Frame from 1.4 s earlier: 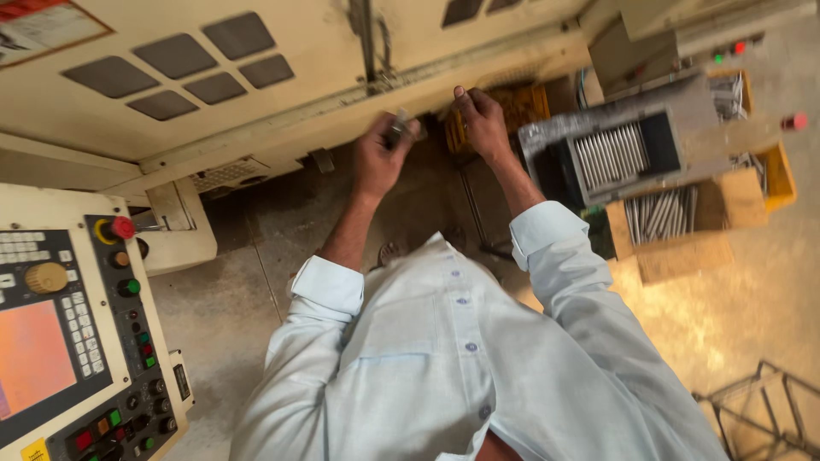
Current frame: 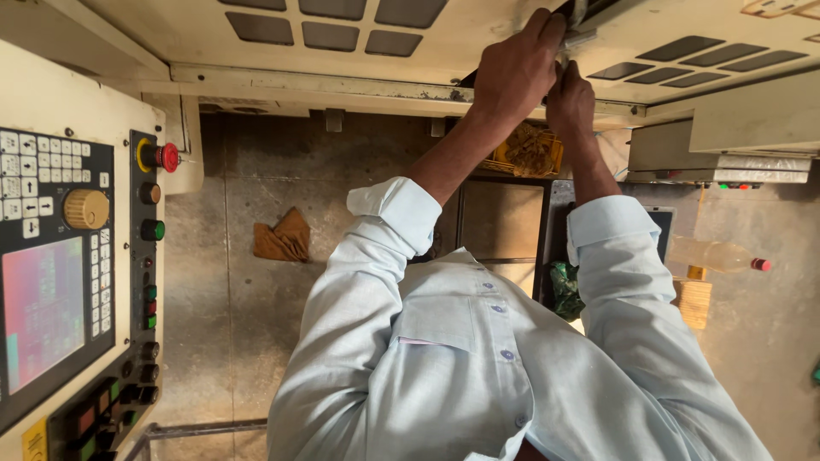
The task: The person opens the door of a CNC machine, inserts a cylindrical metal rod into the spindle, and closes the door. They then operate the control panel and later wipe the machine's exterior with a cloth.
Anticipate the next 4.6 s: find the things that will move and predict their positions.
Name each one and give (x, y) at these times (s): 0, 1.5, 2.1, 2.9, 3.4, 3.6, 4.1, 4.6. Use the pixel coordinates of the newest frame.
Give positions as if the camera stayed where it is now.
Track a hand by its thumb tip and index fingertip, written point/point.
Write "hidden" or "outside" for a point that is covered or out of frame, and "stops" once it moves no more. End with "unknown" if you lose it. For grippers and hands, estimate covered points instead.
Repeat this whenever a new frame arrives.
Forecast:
cream sliding machine door with six windows: (331, 15) (328, 38) (311, 4) (301, 15) stops
cream sliding machine door with six windows: (692, 61) (685, 64) (649, 69) (642, 61) stops
cylindrical metal rod: (577, 40) (581, 42) (538, 32) (524, 63) (631, 209) (648, 231) (651, 240) (637, 244)
small metal gauge: hidden hidden hidden (528, 106) (618, 225) (635, 247) (641, 259) (646, 264)
left hand: (548, 57)/(552, 20) (554, 61)/(552, 25) (524, 42)/(526, 11) (543, 65)/(522, 26) (647, 213)/(642, 206) (666, 238)/(663, 232) (661, 232)/(659, 226) (638, 252)/(643, 252)
right hand: (554, 60)/(558, 72) (570, 57)/(561, 75) (526, 48)/(525, 59) (527, 98)/(525, 95) (622, 218)/(627, 204) (651, 234)/(645, 228) (664, 244)/(651, 246) (674, 251)/(662, 251)

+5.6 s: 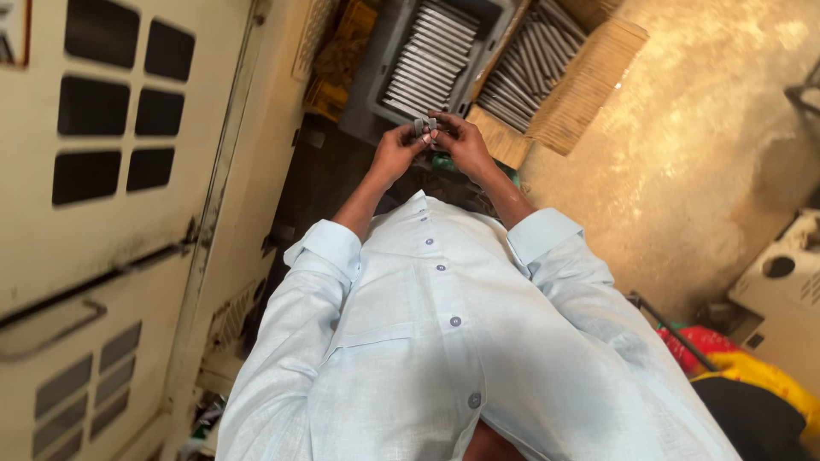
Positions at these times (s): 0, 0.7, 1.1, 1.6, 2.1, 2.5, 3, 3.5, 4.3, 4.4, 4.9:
small metal gauge: (427, 128) (384, 142) (386, 130) (386, 132) (386, 132) (386, 132) hidden hidden hidden hidden hidden
green and white cloth: (448, 163) (448, 163) (448, 163) (455, 164) (463, 166) (462, 170) (280, 224) (214, 288) (193, 320) (196, 311) (218, 263)
left hand: (439, 128)/(438, 123) (392, 126)/(386, 130) (394, 122)/(373, 127) (283, 218)/(284, 215) (273, 296)/(277, 294) (309, 277)/(310, 268) (263, 239)/(254, 215) (233, 324)/(193, 307) (184, 335)/(209, 310) (178, 327)/(206, 301) (216, 272)/(212, 231)
right hand: (420, 122)/(417, 100) (414, 139)/(412, 128) (412, 127)/(408, 117) (400, 150)/(400, 136) (448, 166)/(480, 141) (461, 156)/(474, 141) (317, 209)/(289, 202) (271, 227)/(250, 266) (244, 257)/(242, 310) (244, 256)/(243, 303) (204, 285)/(184, 265)

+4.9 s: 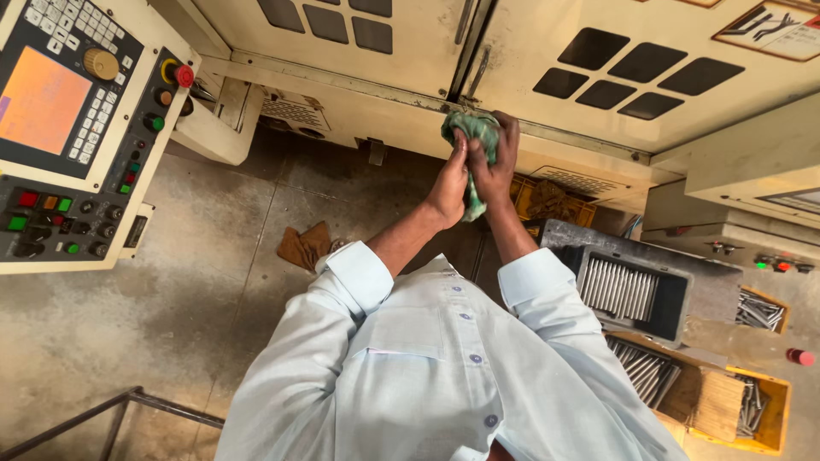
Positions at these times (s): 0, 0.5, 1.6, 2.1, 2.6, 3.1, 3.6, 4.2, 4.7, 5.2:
green and white cloth: (471, 143) (478, 136) (486, 157) (473, 143) (467, 119) (483, 183) (498, 161) (553, 177) (520, 252) (545, 338)
left hand: (458, 140)/(481, 132) (443, 144)/(489, 144) (433, 111)/(480, 88) (469, 123)/(456, 91) (470, 138)/(449, 101) (495, 164)/(470, 153) (491, 149)/(492, 141) (512, 187)/(533, 185) (505, 263)/(506, 260) (442, 242)/(449, 241)
right hand: (467, 138)/(482, 119) (500, 103)/(482, 115) (502, 129)/(473, 104) (497, 131)/(476, 107) (508, 154)/(461, 127) (542, 171)/(468, 155) (533, 178)/(511, 170) (519, 210)/(546, 191) (527, 274)/(526, 273) (552, 357)/(564, 360)

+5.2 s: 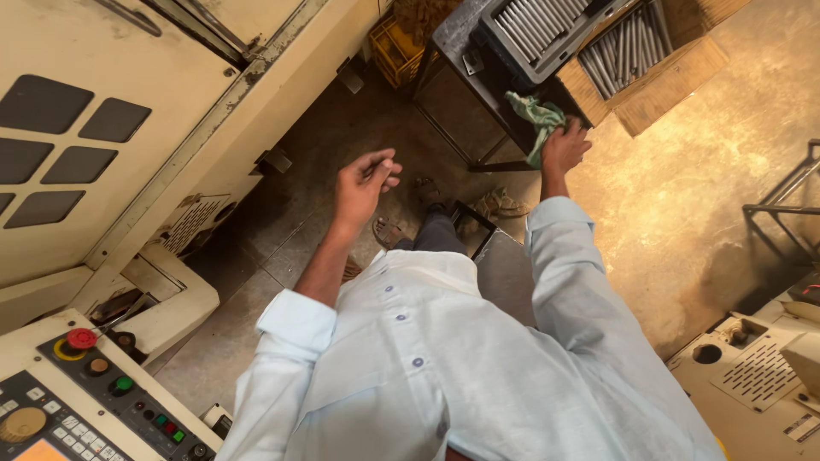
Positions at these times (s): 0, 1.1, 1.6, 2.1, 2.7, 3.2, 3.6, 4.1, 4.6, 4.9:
left hand: (387, 161)/(390, 152) (378, 152)/(384, 144) (305, 139)/(309, 127) (320, 166)/(309, 150) (341, 181)/(314, 167) (340, 186)/(314, 175) (275, 120)/(255, 110) outside outside outside
right hand: (561, 116)/(571, 107) (474, 103)/(484, 92) (362, 126)/(353, 118) (331, 146)/(317, 144) (337, 166)/(317, 161) (337, 168)/(317, 166) (279, 107)/(255, 100) outside (177, 1)/outside outside

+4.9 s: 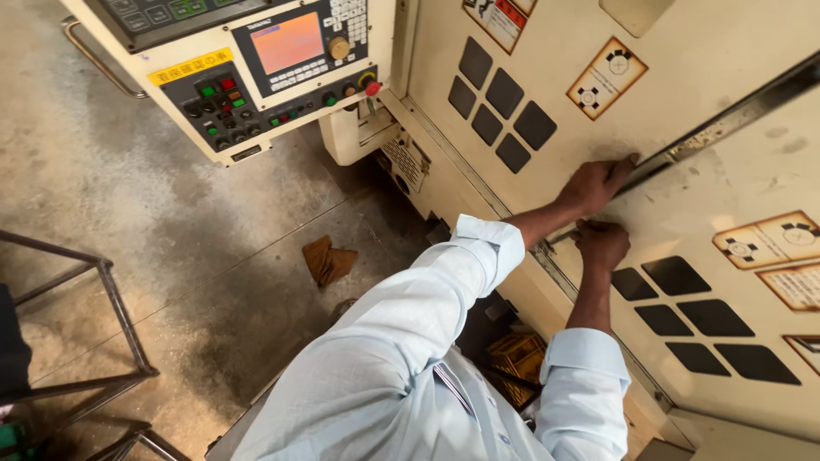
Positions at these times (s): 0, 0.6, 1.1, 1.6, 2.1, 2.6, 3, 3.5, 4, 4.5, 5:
cream sliding machine door with six windows: (500, 105) (500, 105) (500, 105) (500, 105) (500, 105) (500, 105) (500, 105) (500, 105) (500, 105) (500, 105) (469, 78)
left hand: (644, 155)/(620, 188) (642, 160)/(631, 180) (645, 161)/(633, 182) (645, 171)/(641, 170) (630, 168)/(635, 164) (626, 171)/(604, 196) (632, 174)/(612, 199) (632, 174)/(621, 196) (638, 174)/(615, 202) (630, 163)/(597, 192) (599, 126)/(575, 159)
right hand: (576, 217)/(585, 226) (579, 223)/(584, 230) (580, 224)/(583, 229) (562, 228)/(579, 224) (574, 215)/(580, 228) (573, 217)/(580, 229) (574, 218)/(579, 230) (578, 221)/(582, 226) (577, 224)/(577, 230) (581, 214)/(580, 225) (578, 210)/(578, 223)

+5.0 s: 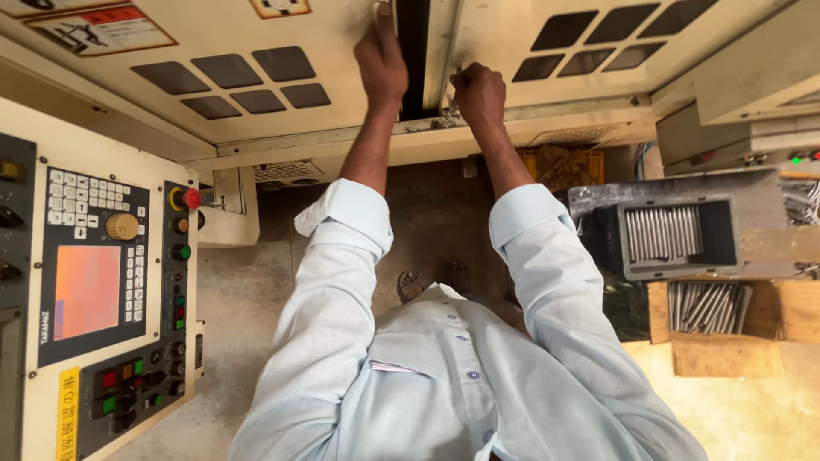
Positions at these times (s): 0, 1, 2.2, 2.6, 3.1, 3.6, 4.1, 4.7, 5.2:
cream sliding machine door with six windows: (237, 82) (236, 84) (261, 79) (264, 76) (263, 76) (257, 77) (260, 78) stops
left hand: outside/(397, 38) outside/(387, 44) outside/(395, 33) outside/(403, 16) outside/(399, 23) outside/(391, 31) outside/(392, 30) outside/(394, 21) outside/(393, 30)

